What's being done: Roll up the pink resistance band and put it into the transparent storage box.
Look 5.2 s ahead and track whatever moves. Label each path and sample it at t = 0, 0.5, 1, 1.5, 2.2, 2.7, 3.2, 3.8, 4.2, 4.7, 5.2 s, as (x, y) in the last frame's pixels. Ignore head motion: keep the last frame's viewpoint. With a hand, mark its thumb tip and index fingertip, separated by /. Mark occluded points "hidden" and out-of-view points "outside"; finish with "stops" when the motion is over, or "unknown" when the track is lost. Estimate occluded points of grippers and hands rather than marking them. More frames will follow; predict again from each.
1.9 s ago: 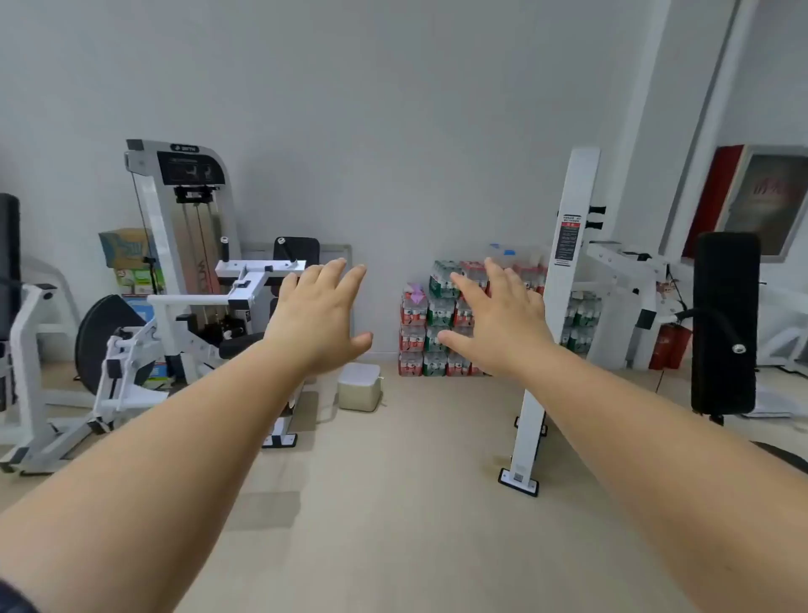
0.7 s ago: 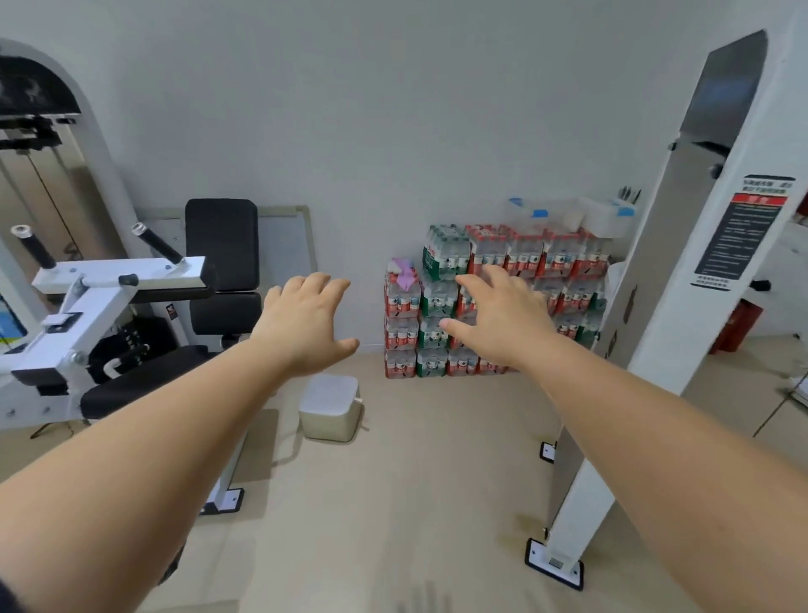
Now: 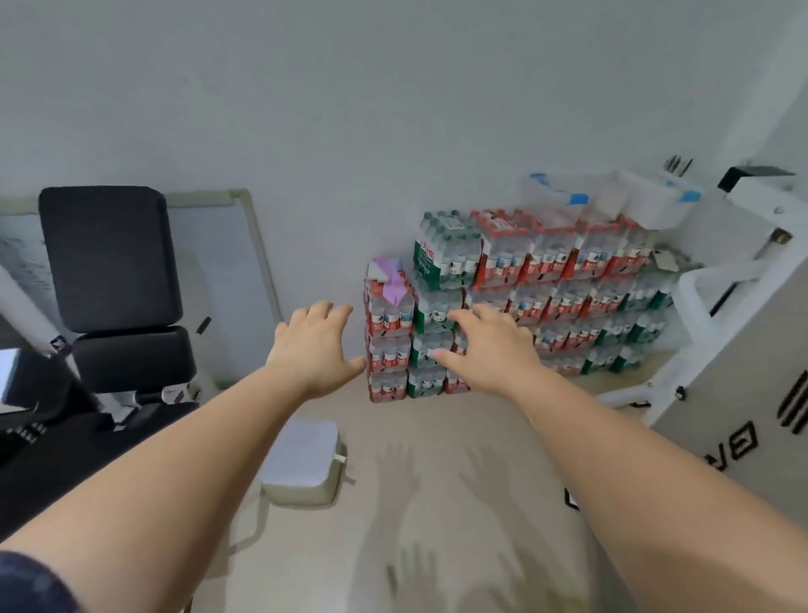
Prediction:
pink resistance band: (393, 282) (393, 282) (393, 282) (393, 282) (388, 273) (388, 247) (391, 206) (481, 185) (525, 177) (518, 178) (512, 176)
left hand: (367, 354)/(349, 303) (391, 269)/(376, 243) (381, 245)/(368, 237) (378, 248)/(367, 242) (376, 259)/(375, 262) (382, 243)/(382, 242) (396, 215)/(393, 214) (470, 205)/(472, 207) (518, 202)/(517, 204) (506, 203)/(507, 202) (496, 206)/(498, 202)
right hand: (432, 348)/(451, 308) (437, 257)/(445, 240) (405, 240)/(411, 235) (390, 242)/(393, 242) (386, 256)/(385, 259) (387, 244)/(383, 244) (400, 217)/(398, 214) (478, 206)/(477, 206) (522, 205)/(521, 205) (514, 204)/(513, 204) (504, 206)/(502, 205)

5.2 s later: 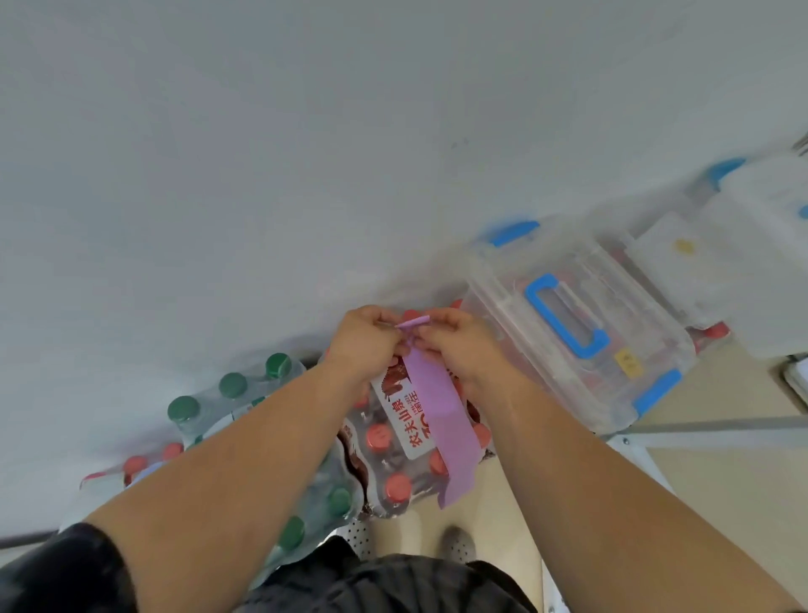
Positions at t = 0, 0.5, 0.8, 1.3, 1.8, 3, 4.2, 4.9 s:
pink resistance band: (444, 411) (441, 387) stops
pale green resistance band: (91, 499) (91, 499) (91, 499) (91, 499) (94, 534) (2, 597) outside (401, 451)
left hand: (397, 339)/(404, 328) (339, 385)/(346, 372) (206, 500)/(206, 498) (23, 578)/(24, 577) (62, 498)/(66, 501) outside (285, 574)/(271, 586) (375, 385)/(371, 385)
right hand: (420, 334)/(415, 318) (366, 361)/(360, 355) (238, 457)/(234, 453) (57, 533)/(56, 547) (99, 495)/(108, 485) (13, 569)/(18, 555) (318, 569)/(316, 569) (398, 378)/(398, 374)

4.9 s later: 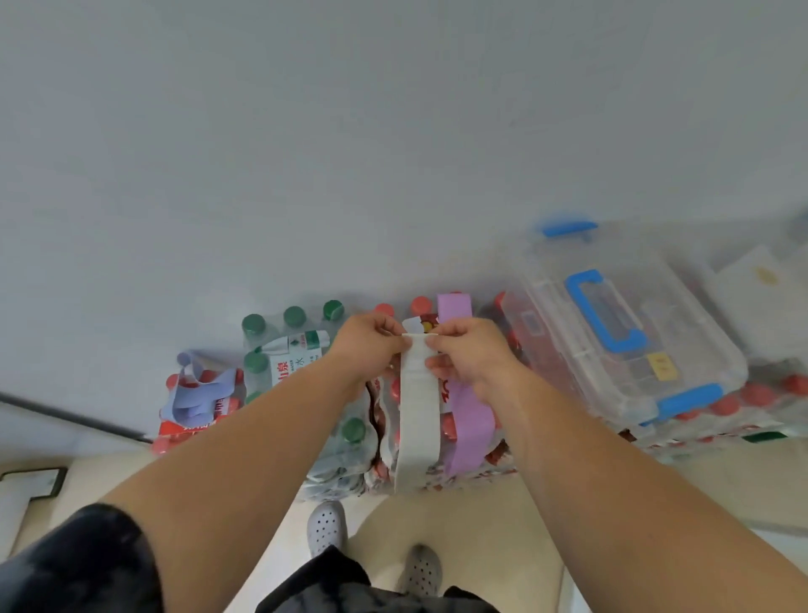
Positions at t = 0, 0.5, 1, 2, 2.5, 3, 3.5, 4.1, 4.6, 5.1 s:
pale green resistance band: (418, 411) (421, 381) (429, 405) stops
lavender blue resistance band: (199, 389) (199, 389) (199, 389) (201, 392) (181, 395) (128, 429) (243, 496) (314, 436) (336, 413) (296, 362)
left hand: (407, 342)/(404, 340) (389, 312)/(397, 300) (290, 351)/(291, 350) (155, 417)/(184, 382) (134, 403)/(144, 396) (91, 392)/(61, 408) (178, 479)/(175, 493) (275, 373)/(274, 380) (287, 309)/(280, 320) (334, 319)/(316, 328)
right hand: (429, 342)/(430, 339) (417, 311)/(423, 292) (322, 329)/(322, 326) (201, 389)/(205, 386) (176, 382)/(181, 371) (103, 407)/(86, 406) (206, 469)/(196, 465) (310, 365)/(305, 366) (313, 310)/(315, 303) (363, 323)/(360, 313)

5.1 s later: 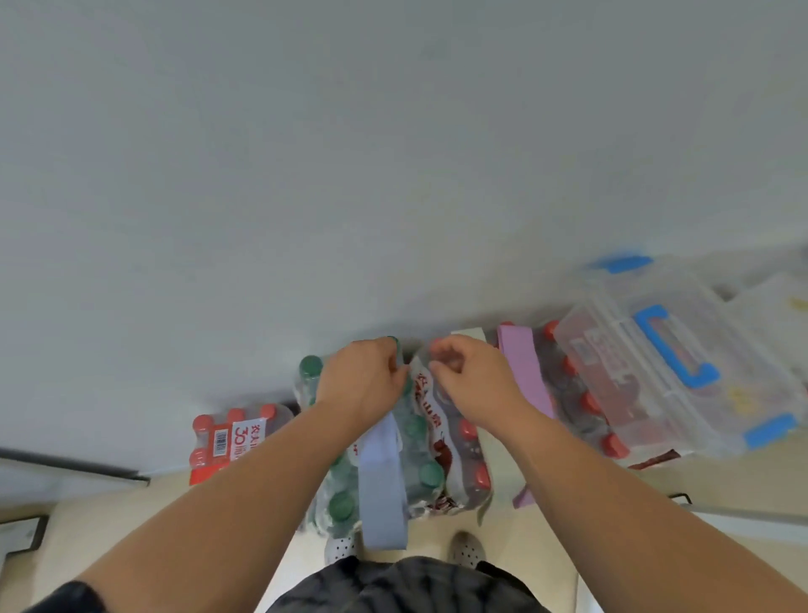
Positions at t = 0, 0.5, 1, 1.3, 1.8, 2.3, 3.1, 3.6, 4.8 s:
pink resistance band: (525, 377) (525, 377) (533, 416) (548, 425) (620, 493) outside outside outside outside
left hand: (403, 360)/(387, 371) (509, 361)/(505, 348) (502, 363)/(504, 346) (518, 350)/(513, 332) (595, 433)/(615, 439) outside outside outside outside
right hand: (434, 363)/(428, 353) (525, 362)/(521, 340) (531, 353)/(517, 337) (559, 367)/(541, 355) (657, 456)/(662, 440) (767, 611)/(766, 602) outside outside outside

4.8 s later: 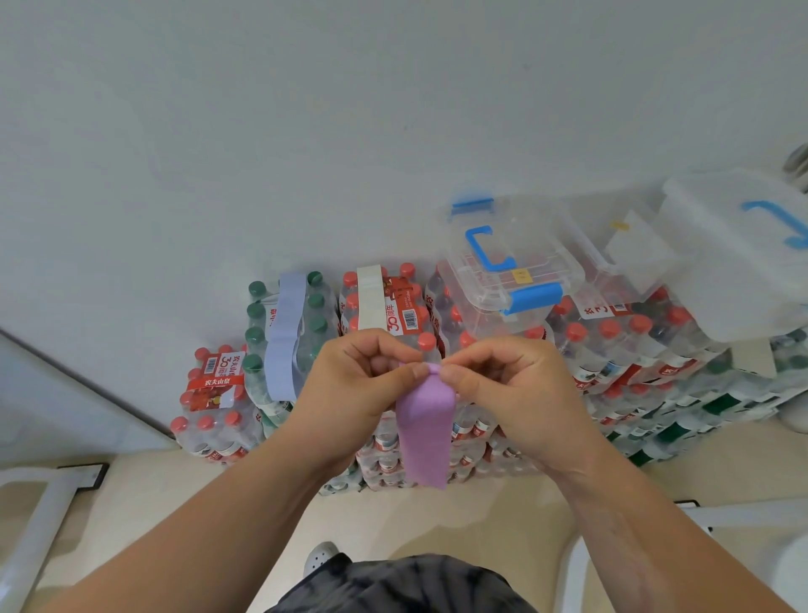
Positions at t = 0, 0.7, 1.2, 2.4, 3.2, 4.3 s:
pink resistance band: (427, 422) (433, 406) (428, 405) (434, 371) (439, 363) (443, 353)
left hand: (424, 368)/(424, 366) (424, 366)/(428, 353) (425, 351)/(430, 341) (431, 333)/(434, 322) (427, 322)/(432, 307) (428, 303)/(430, 292)
right hand: (439, 373)/(439, 366) (441, 361)/(441, 351) (440, 344)/(441, 331) (441, 333)/(446, 319) (452, 329)/(456, 309) (449, 326)/(458, 318)

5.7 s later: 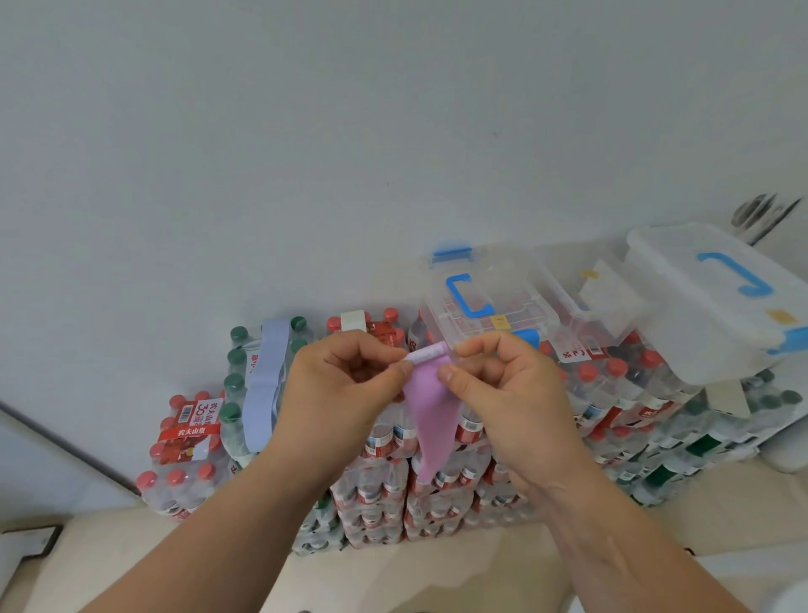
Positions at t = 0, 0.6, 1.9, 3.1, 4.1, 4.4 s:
pink resistance band: (432, 402) (448, 420) (451, 407) (440, 405) (446, 411) (449, 400)
left hand: (406, 362)/(410, 363) (425, 374)/(426, 353) (435, 368)/(438, 356) (421, 378)/(414, 353) (426, 378)/(429, 360) (420, 384)/(431, 364)
right hand: (439, 370)/(451, 359) (443, 360)/(448, 350) (454, 356)/(462, 346) (446, 360)/(460, 350) (452, 353)/(464, 351) (460, 356)/(457, 334)

